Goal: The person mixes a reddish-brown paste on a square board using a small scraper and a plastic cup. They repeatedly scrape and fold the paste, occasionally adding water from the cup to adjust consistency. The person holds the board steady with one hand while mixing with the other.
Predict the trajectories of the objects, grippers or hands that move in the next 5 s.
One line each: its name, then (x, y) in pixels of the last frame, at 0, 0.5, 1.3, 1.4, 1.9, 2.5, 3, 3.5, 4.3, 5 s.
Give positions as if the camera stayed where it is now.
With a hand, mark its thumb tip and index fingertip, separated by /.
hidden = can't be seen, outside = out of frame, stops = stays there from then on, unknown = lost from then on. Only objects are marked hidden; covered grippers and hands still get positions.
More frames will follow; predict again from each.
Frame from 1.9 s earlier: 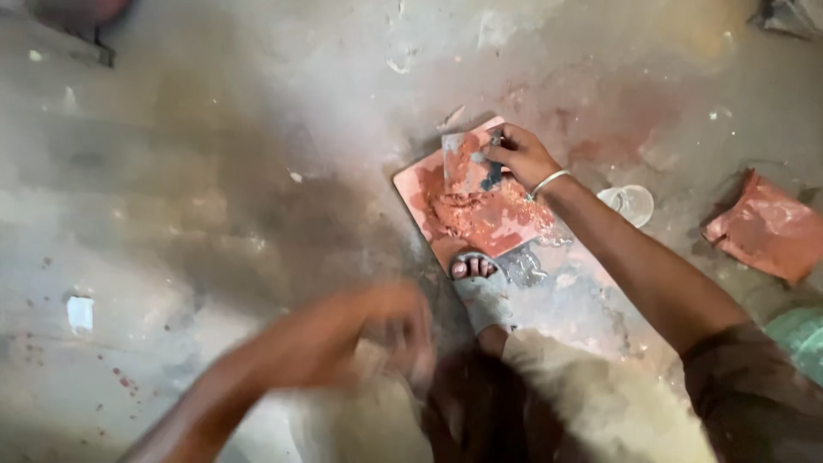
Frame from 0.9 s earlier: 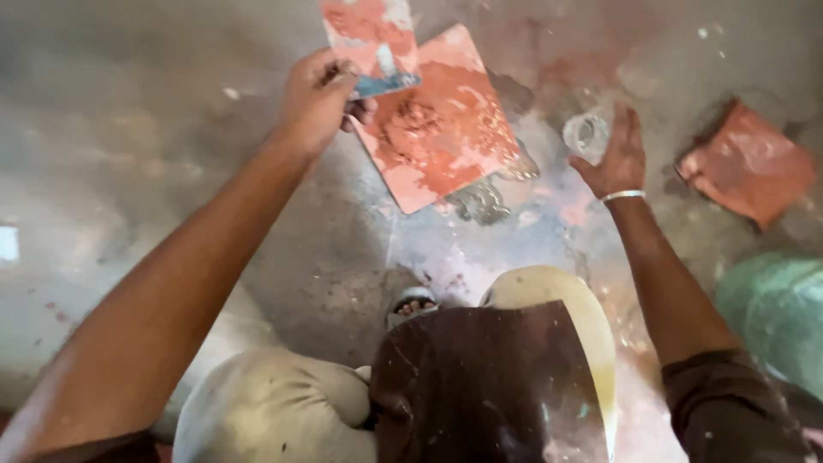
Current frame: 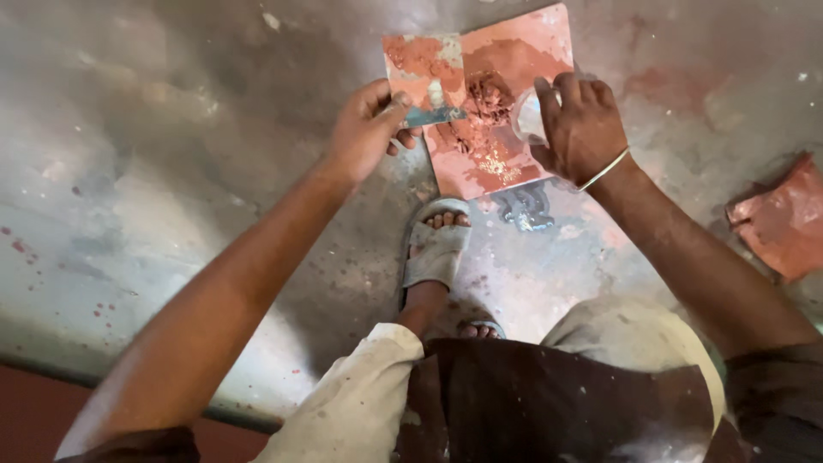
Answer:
small flat scraper with blue grip: (426, 80) (427, 81) (520, 101) (536, 107) (531, 183) (531, 120) (482, 94) (515, 70) (536, 177) (479, 101)
clear plastic cup: (531, 116) (536, 102) (660, 101) stops
left hand: (407, 94)/(412, 109) (413, 100)/(422, 107) (500, 140)/(501, 147) (514, 151)/(513, 159) (436, 216)/(439, 182) (434, 217)/(437, 184) (432, 186)/(433, 161) (396, 123)/(409, 82) (406, 120)/(410, 69) (397, 116)/(407, 66)
right hand: (536, 143)/(544, 77) (539, 133)/(553, 66) (583, 142)/(548, 140) (562, 138)/(546, 133) (543, 190)/(547, 187) (539, 121)/(542, 117) (508, 104)/(502, 74) (516, 71)/(521, 55) (544, 182)/(552, 169) (498, 97)/(495, 80)

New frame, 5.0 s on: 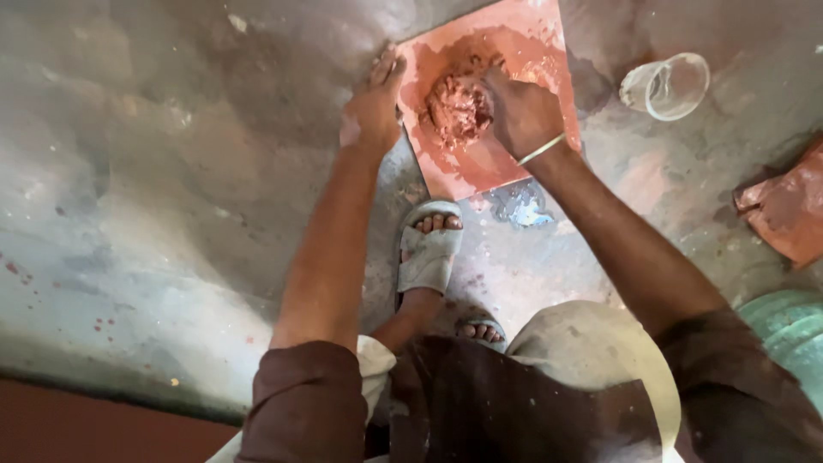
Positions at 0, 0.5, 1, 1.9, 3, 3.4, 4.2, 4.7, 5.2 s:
small flat scraper with blue grip: (481, 100) (490, 88) (469, 97) (516, 106) (524, 96) (556, 156) (509, 134) (481, 179) (514, 123)
right hand: (500, 95)/(497, 77) (495, 93)/(497, 69) (498, 100)/(483, 81) (528, 118)/(522, 101) (542, 108)/(539, 98) (570, 155)/(574, 150) (517, 127)/(525, 129) (491, 185)/(502, 184) (537, 106)/(547, 112)

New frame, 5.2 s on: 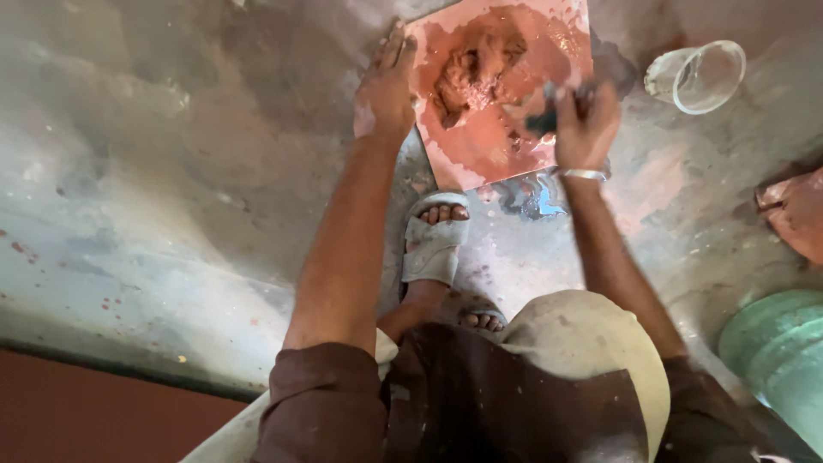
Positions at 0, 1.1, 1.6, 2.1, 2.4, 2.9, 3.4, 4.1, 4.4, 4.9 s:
small flat scraper with blue grip: (530, 111) (529, 53) (480, 69) (588, 144) (517, 131) (525, 177) (492, 128) (527, 37) (501, 76) (471, 77)
left hand: (407, 97)/(412, 42) (412, 102)/(411, 47) (412, 101)/(411, 44) (413, 102)/(413, 43) (408, 98)/(413, 40) (416, 102)/(416, 47) (404, 97)/(412, 41) (389, 89)/(411, 44) (395, 91)/(414, 45) (399, 92)/(415, 44)
right hand: (555, 93)/(566, 99) (514, 44)/(518, 30) (510, 52)/(505, 41) (610, 147)/(610, 140) (540, 134)/(549, 133) (538, 181)/(545, 181) (507, 131)/(518, 133) (538, 39)/(526, 23) (522, 71)/(510, 54) (498, 90)/(479, 61)

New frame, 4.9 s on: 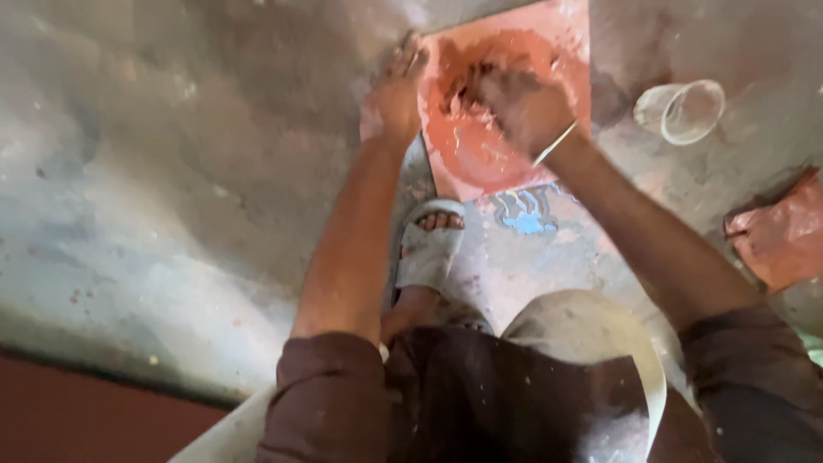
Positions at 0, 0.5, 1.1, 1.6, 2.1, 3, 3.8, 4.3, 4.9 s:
small flat scraper with blue grip: (484, 90) (589, 41) (518, 62) (515, 71) (481, 29) (464, 99) (446, 42) (430, 113) (441, 99)
left hand: (404, 100)/(424, 56) (406, 108)/(423, 56) (399, 104)/(423, 55) (405, 111)/(421, 60) (408, 102)/(412, 38) (413, 96)/(395, 40) (406, 90)/(389, 22) (404, 92)/(405, 34) (402, 88)/(419, 55)
right hand: (508, 104)/(492, 75) (615, 31)/(612, 29) (529, 50)/(519, 44) (538, 74)/(526, 56) (497, 4)/(500, 10) (492, 86)/(483, 82) (464, 24)/(468, 18) (437, 95)/(422, 94) (475, 115)/(467, 107)

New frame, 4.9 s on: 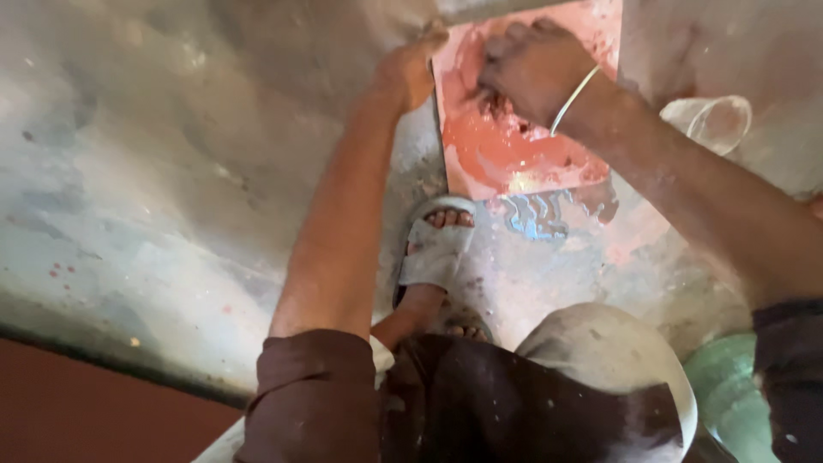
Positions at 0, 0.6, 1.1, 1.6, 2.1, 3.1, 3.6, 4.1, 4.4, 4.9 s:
small flat scraper with blue grip: (471, 72) (472, 141) (464, 140) (493, 122) (462, 137) (591, 144) (524, 151) (568, 86) (541, 70) (550, 89)
left hand: (425, 60)/(445, 27) (421, 70)/(440, 24) (421, 69)/(441, 29) (423, 70)/(444, 26) (424, 71)/(443, 31) (449, 102)/(440, 24) (451, 105)/(443, 25) (460, 110)/(438, 22) (458, 109)/(435, 20) (449, 108)/(435, 25)
right hand: (505, 92)/(497, 83) (495, 149)/(474, 145) (478, 165)/(455, 158) (503, 135)/(506, 134) (474, 151)/(468, 141) (604, 145)/(599, 140) (533, 165)/(536, 167) (585, 83)/(596, 80) (561, 61)/(567, 45) (562, 76)/(557, 70)

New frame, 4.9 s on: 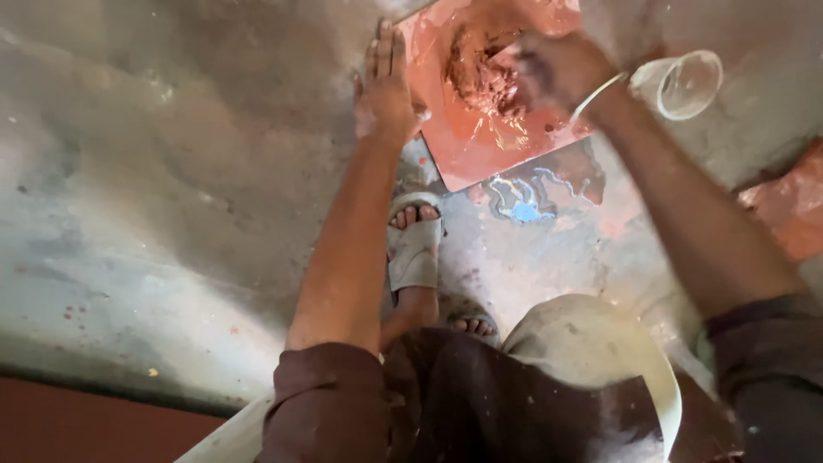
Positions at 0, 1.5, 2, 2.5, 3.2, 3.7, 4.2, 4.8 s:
small flat scraper with blue grip: (512, 69) (538, 113) (493, 133) (509, 68) (509, 61) (563, 143) (526, 84) (496, 80)
right hand: (521, 55)/(516, 49) (557, 104)/(558, 108) (505, 141)/(510, 140) (529, 61)/(535, 45) (529, 72)/(533, 64) (583, 153)/(581, 147) (539, 78)/(544, 73) (519, 57)/(513, 44)

